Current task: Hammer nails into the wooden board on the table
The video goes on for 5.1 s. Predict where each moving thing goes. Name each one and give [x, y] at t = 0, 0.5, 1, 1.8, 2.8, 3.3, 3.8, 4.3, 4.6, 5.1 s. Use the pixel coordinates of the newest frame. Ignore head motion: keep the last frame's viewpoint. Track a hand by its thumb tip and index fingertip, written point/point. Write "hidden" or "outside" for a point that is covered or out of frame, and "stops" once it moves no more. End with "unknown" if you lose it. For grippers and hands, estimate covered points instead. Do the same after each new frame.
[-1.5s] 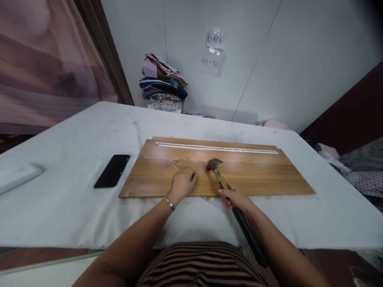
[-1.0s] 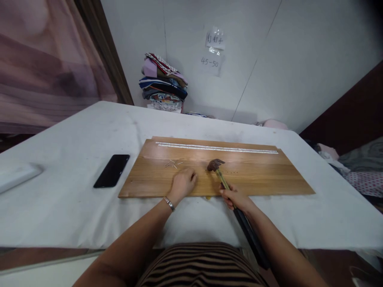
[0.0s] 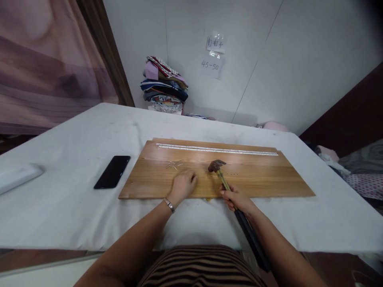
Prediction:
left hand: [194, 177]/[194, 180] [194, 177]/[195, 180] [194, 177]/[194, 180] [193, 176]/[194, 179] [195, 176]/[197, 172] stops

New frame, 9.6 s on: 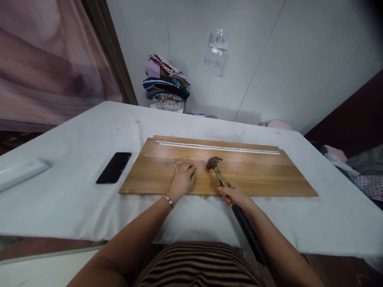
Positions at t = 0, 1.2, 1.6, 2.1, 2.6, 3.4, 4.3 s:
claw hammer with black and yellow handle: [235, 209] [236, 208] [236, 209] [236, 209] [236, 209] [238, 206] [246, 183]
left hand: [194, 173]/[197, 170] [194, 174]/[197, 171] [194, 174]/[197, 170] [194, 173]/[198, 170] [194, 173]/[197, 171] [190, 172]/[195, 174] [167, 164]/[169, 165]
right hand: [217, 188]/[220, 185] [217, 187]/[219, 185] [218, 188]/[220, 185] [218, 188]/[220, 186] [218, 188]/[220, 186] [219, 188]/[220, 187] [242, 167]/[240, 167]

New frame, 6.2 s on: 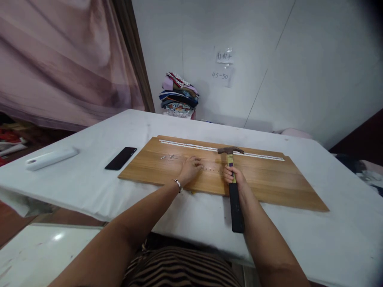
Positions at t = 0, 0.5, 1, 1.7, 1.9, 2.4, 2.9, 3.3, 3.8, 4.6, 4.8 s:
claw hammer with black and yellow handle: [234, 188] [234, 189] [229, 196] [231, 200] stops
left hand: [201, 166]/[203, 168] [203, 167]/[204, 168] [204, 169]/[205, 170] [191, 172]/[193, 171] stops
right hand: [224, 166]/[230, 171] [223, 166]/[229, 170] [214, 174]/[213, 175] [212, 177]/[211, 164] stops

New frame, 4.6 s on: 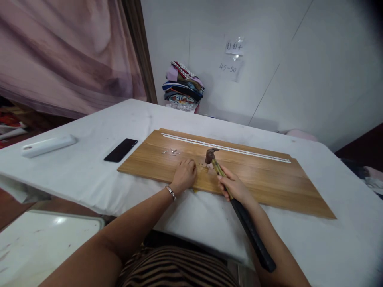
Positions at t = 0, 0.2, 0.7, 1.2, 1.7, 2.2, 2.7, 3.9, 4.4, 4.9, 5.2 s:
claw hammer with black and yellow handle: [234, 203] [234, 203] [234, 203] [234, 203] [234, 203] [234, 203] [234, 203] [233, 202] [225, 197] [190, 194] [166, 191]
left hand: [194, 168]/[196, 169] [194, 168]/[196, 170] [194, 168]/[196, 170] [194, 168]/[196, 170] [194, 168]/[196, 169] [194, 168]/[195, 169] [194, 168]/[195, 169] [193, 168]/[196, 169] [226, 163]/[224, 173] unknown
right hand: [217, 178]/[214, 163] [216, 178]/[214, 164] [216, 178]/[214, 164] [216, 178]/[214, 164] [217, 178]/[214, 164] [217, 178]/[214, 163] [216, 178]/[214, 164] [216, 177]/[214, 163] [218, 172]/[215, 161] [225, 170]/[225, 157] [237, 167]/[238, 160]

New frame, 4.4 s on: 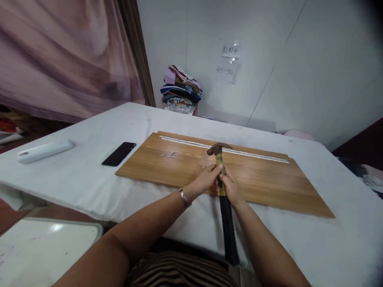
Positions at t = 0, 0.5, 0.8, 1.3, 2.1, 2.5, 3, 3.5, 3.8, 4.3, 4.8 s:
claw hammer with black and yellow handle: [224, 199] [188, 197] [165, 195] [170, 195] stops
right hand: [216, 174]/[214, 162] [223, 172]/[223, 158] [235, 168]/[236, 161] [233, 171]/[233, 166] stops

